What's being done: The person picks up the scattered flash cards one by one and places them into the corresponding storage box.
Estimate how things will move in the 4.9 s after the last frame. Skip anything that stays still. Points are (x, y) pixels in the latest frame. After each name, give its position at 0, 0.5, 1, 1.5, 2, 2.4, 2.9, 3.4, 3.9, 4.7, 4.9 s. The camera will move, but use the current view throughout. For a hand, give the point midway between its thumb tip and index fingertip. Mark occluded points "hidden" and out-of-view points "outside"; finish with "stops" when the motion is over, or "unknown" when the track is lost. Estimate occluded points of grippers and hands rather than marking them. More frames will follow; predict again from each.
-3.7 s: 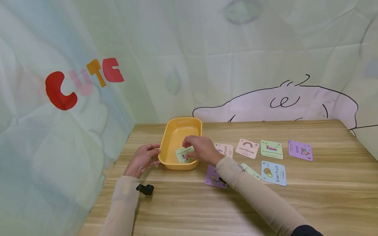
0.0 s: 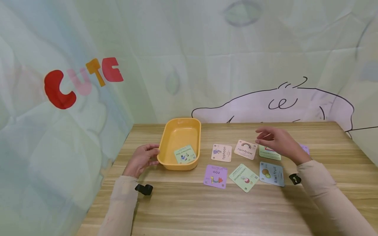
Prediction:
right hand: (248, 137) (262, 137) (271, 139) (279, 143) (283, 147) (283, 147) (283, 148) (284, 148) stops

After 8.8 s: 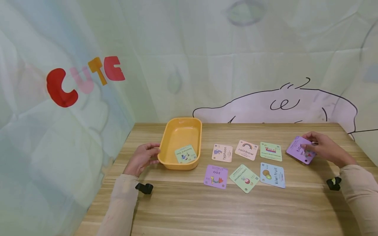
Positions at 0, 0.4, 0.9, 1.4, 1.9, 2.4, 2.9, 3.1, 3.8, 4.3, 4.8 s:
purple kid/garden flash card: (301, 150) (300, 150) (297, 147) (291, 145) (284, 142) (275, 140) (267, 137) (264, 138) (251, 137) (245, 137) (239, 138)
right hand: (292, 142) (291, 141) (288, 139) (281, 137) (274, 134) (266, 132) (258, 131) (255, 131) (244, 132) (239, 133) (233, 133)

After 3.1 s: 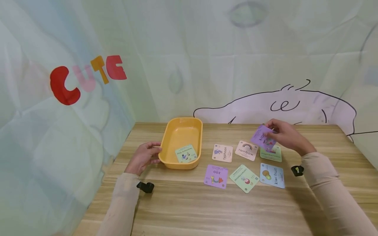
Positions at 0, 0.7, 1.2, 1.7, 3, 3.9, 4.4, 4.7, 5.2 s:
purple kid/garden flash card: (264, 138) (251, 138) (245, 138) (240, 138) (225, 139) (213, 140) (209, 142) (206, 143) (204, 145)
right hand: (256, 132) (244, 133) (239, 133) (234, 134) (221, 135) (210, 137) (207, 139) (204, 140) (201, 142)

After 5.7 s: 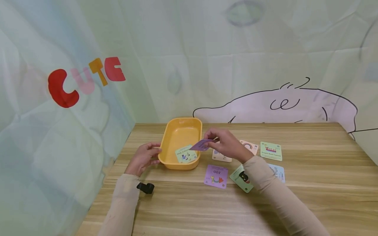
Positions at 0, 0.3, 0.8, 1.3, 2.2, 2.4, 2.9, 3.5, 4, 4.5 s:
purple kid/garden flash card: (201, 146) (201, 144) (199, 145) (195, 148) (191, 153) (190, 155) (189, 156) stops
right hand: (198, 143) (197, 143) (195, 143) (192, 147) (187, 152) (187, 153) (186, 154) (184, 153) stops

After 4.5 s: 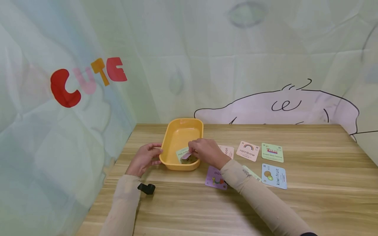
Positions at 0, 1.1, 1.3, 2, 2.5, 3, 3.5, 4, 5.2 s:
right hand: (184, 152) (183, 155) (182, 156) (182, 155) (183, 152) (189, 152) (200, 155) (215, 155) (255, 163)

